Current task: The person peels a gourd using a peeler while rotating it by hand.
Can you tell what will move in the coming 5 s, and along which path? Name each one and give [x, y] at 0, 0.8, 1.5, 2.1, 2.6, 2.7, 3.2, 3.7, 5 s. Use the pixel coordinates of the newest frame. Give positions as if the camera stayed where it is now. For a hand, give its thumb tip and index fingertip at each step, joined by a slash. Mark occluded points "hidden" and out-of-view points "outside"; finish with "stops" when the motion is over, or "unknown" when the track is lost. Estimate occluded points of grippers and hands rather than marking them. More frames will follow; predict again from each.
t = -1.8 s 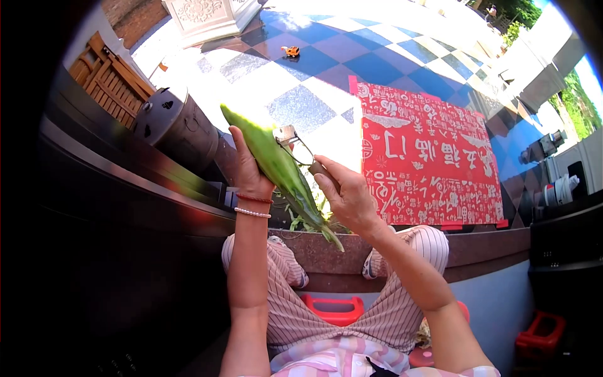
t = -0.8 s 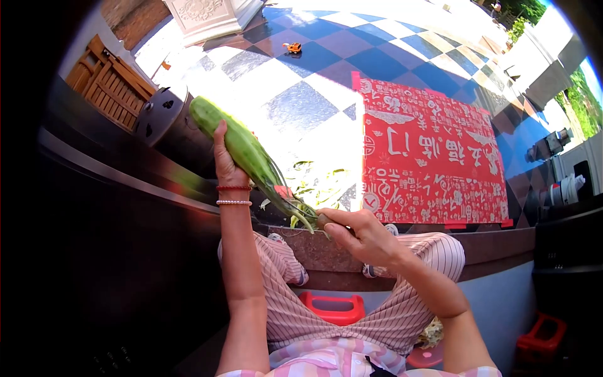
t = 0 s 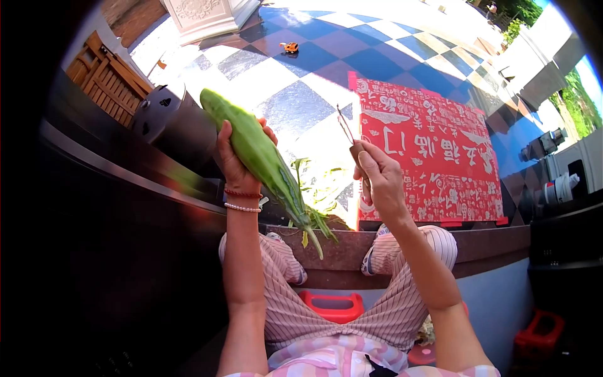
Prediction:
long green gourd: [254, 151] [243, 145] [249, 144] [265, 153] [267, 151] [268, 150] [270, 151] [256, 152] [285, 160]
metal peeler with wooden handle: [355, 149] [299, 206] [365, 159] [328, 153] [322, 149] [321, 148] [301, 162] [303, 195] [331, 145]
left hand: [226, 123]/[253, 111] [221, 119]/[238, 119] [211, 126]/[243, 117] [236, 129]/[273, 130] [237, 125]/[272, 127] [239, 124]/[274, 124] [247, 122]/[274, 127] [236, 122]/[254, 125] [247, 123]/[282, 126]
right hand: [364, 154]/[352, 148] [322, 226]/[315, 203] [375, 160]/[359, 164] [337, 155]/[322, 157] [330, 150]/[316, 156] [329, 152]/[318, 153] [313, 181]/[313, 160] [311, 216]/[311, 193] [322, 169]/[326, 161]

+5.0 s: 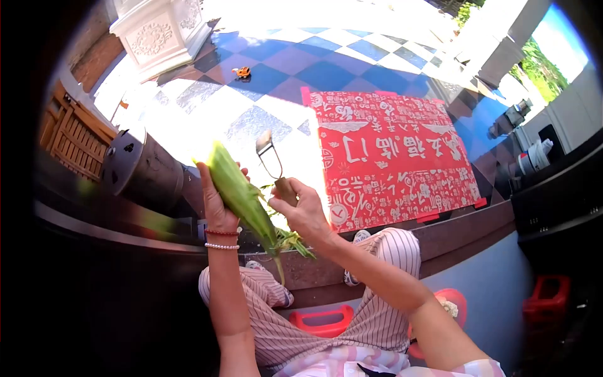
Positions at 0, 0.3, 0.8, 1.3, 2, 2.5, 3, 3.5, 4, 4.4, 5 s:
long green gourd: [238, 195] [233, 184] [218, 182] [220, 184] [223, 186] stops
metal peeler with wooden handle: [278, 173] [259, 177] [264, 179] [266, 175] [267, 175] [267, 176] [265, 179] [264, 179] [262, 182] stops
left hand: [197, 166]/[231, 162] [200, 166]/[229, 159] [186, 166]/[217, 158] unknown
right hand: [273, 198]/[277, 189] [258, 200]/[264, 193] [262, 197]/[269, 187] [262, 194]/[270, 183] [263, 194]/[271, 185] [264, 195]/[272, 185] [262, 197]/[271, 188] [262, 199]/[270, 189] stops

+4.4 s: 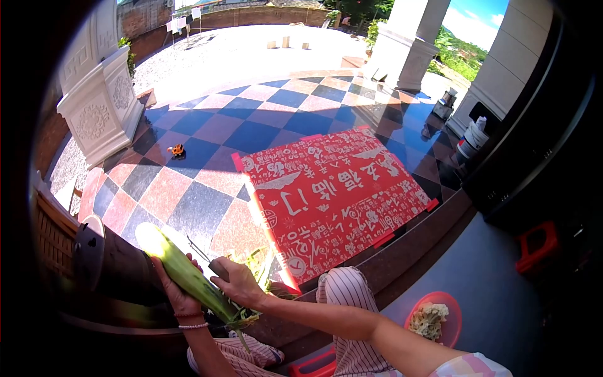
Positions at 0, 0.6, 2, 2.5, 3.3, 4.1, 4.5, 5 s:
long green gourd: [183, 271] [183, 272] [183, 271] [183, 271] [181, 275] [174, 275] [158, 273] [160, 277]
metal peeler with wooden handle: [209, 262] [209, 263] [210, 263] [210, 263] [211, 261] [217, 295] [223, 300] [229, 288]
left hand: [153, 258]/[179, 253] [153, 259]/[179, 253] [153, 259]/[177, 253] [153, 258]/[177, 252] [148, 259]/[173, 250] [149, 257]/[164, 256] [135, 262]/[145, 260] [124, 272]/[138, 264]
right hand: [213, 278]/[217, 267] [213, 279]/[218, 269] [213, 277]/[220, 268] [214, 277]/[217, 266] [220, 269]/[216, 260] [237, 310]/[225, 293] [242, 317]/[232, 300] [246, 288]/[238, 287]

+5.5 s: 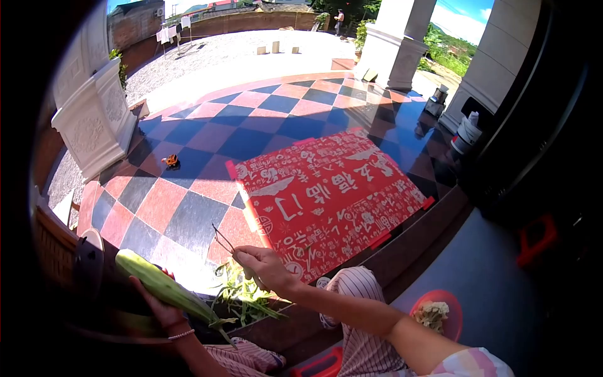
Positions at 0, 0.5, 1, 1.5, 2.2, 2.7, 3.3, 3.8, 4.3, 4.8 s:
metal peeler with wooden handle: [233, 252] [202, 258] [205, 259] [208, 257] [208, 259] stops
left hand: [135, 277]/[152, 268] [136, 277]/[163, 265] [138, 274]/[160, 267] [140, 273]/[162, 267] stops
right hand: [238, 253]/[231, 254] [208, 257]/[199, 260] [210, 259]/[203, 261] [213, 258]/[205, 260] [213, 259]/[206, 262] [214, 261]/[207, 266] [213, 262]/[207, 269] stops

